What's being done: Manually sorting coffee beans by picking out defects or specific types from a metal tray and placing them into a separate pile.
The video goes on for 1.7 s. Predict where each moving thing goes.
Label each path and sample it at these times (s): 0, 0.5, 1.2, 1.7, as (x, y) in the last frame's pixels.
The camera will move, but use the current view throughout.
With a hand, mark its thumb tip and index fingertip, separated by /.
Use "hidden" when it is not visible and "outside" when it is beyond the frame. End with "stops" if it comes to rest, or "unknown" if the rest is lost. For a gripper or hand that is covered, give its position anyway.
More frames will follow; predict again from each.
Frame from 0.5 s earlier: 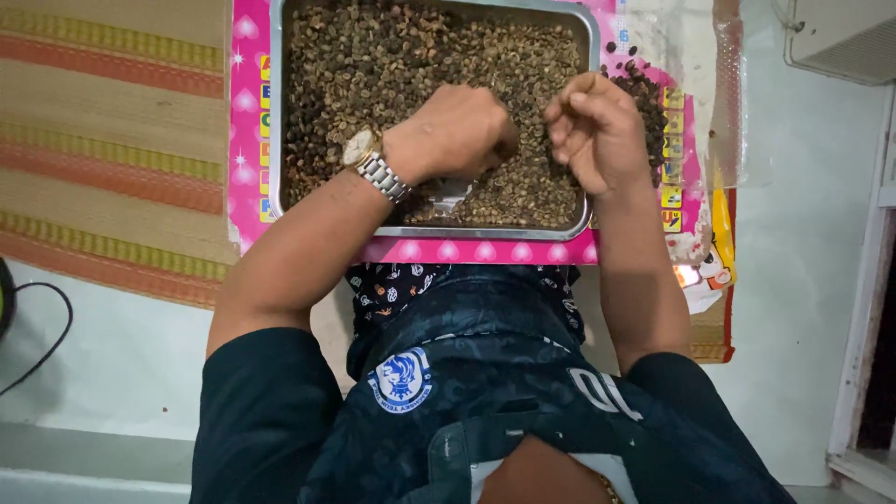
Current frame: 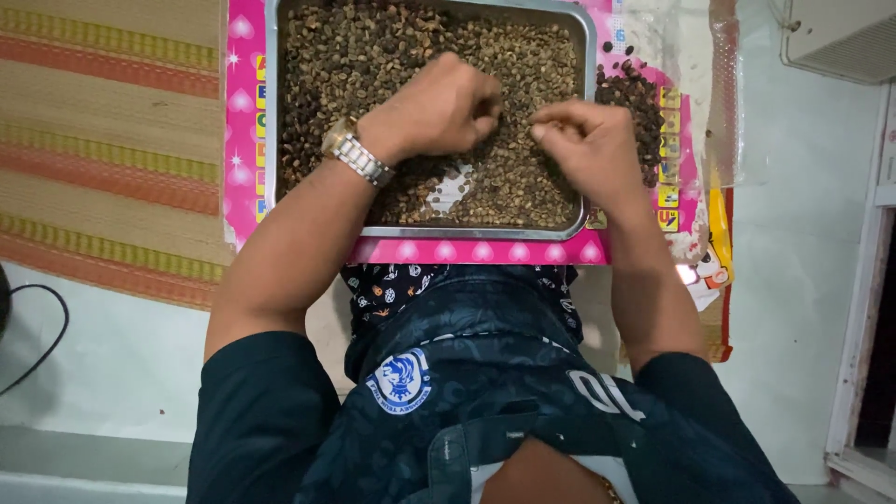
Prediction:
left hand: (479, 116)/(480, 122) (482, 121)/(491, 125) (482, 152)/(489, 152) (497, 67)/(479, 79)
right hand: (540, 131)/(534, 118) (527, 153)/(534, 151) (541, 144)/(525, 132) (533, 144)/(529, 140)

